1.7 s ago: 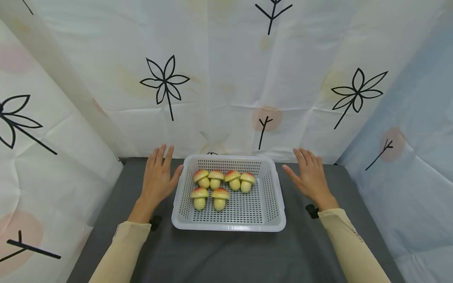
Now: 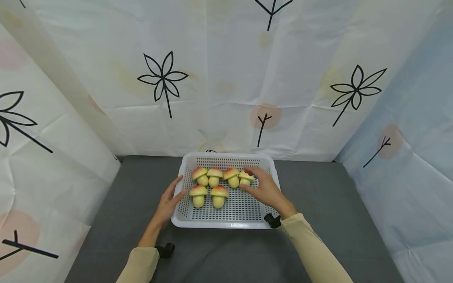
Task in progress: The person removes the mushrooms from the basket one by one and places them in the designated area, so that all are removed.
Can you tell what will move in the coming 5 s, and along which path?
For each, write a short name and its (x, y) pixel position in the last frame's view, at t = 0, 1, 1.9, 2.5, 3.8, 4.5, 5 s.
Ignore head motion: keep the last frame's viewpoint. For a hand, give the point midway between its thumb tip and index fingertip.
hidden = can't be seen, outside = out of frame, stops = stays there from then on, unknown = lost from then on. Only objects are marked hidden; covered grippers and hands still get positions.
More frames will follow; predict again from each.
yellow mushroom with red cap: (219, 196) (219, 196) (219, 196) (217, 197) (221, 188) (237, 180) (251, 175)
right hand: (241, 178) (220, 188) (218, 195) (214, 198) (220, 189) (236, 182) (251, 175)

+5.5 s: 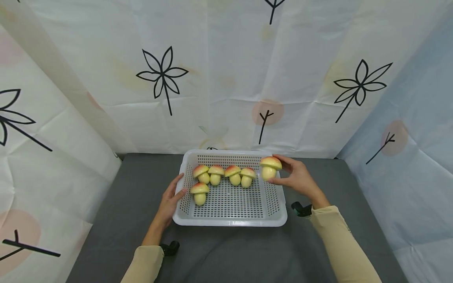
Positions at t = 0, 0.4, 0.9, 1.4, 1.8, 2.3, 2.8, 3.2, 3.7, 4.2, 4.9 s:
yellow mushroom with red cap: (270, 167) (284, 165) (296, 167) (295, 173) (293, 177) (291, 177) stops
right hand: (270, 169) (285, 165) (298, 166) (297, 172) (294, 176) (292, 177) (291, 178) (291, 178) (292, 176) (293, 175) (295, 171)

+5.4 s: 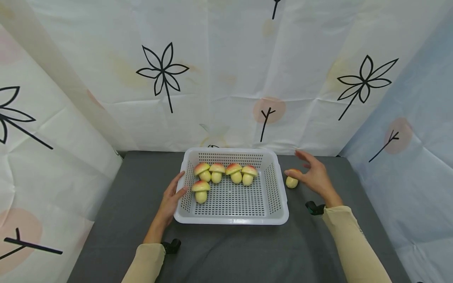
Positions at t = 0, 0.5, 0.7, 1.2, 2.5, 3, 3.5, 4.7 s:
right hand: (291, 162) (279, 157) (273, 157) (262, 160) (248, 167) (246, 170) (246, 171) (246, 176)

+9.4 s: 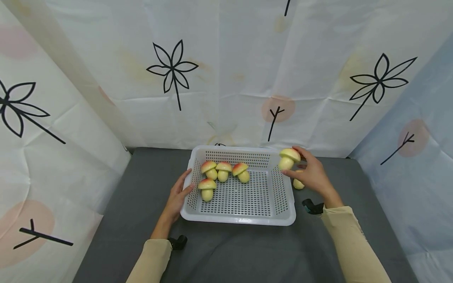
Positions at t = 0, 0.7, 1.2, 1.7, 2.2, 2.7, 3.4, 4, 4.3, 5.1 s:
yellow mushroom with red cap: (288, 159) (315, 163) (323, 172) (322, 178) (319, 181) stops
right hand: (289, 159) (315, 162) (323, 171) (322, 178) (320, 182) (318, 183) (318, 183) (320, 181) (321, 180) (316, 172)

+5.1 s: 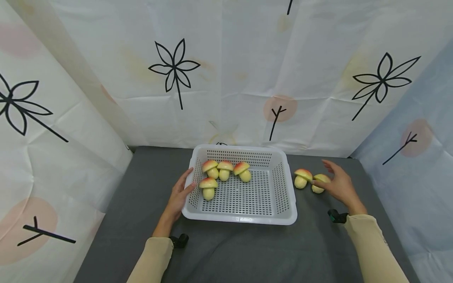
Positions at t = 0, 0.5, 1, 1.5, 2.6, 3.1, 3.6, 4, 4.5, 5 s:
right hand: (318, 172) (309, 168) (292, 165) (275, 165) (248, 169) (242, 172) stops

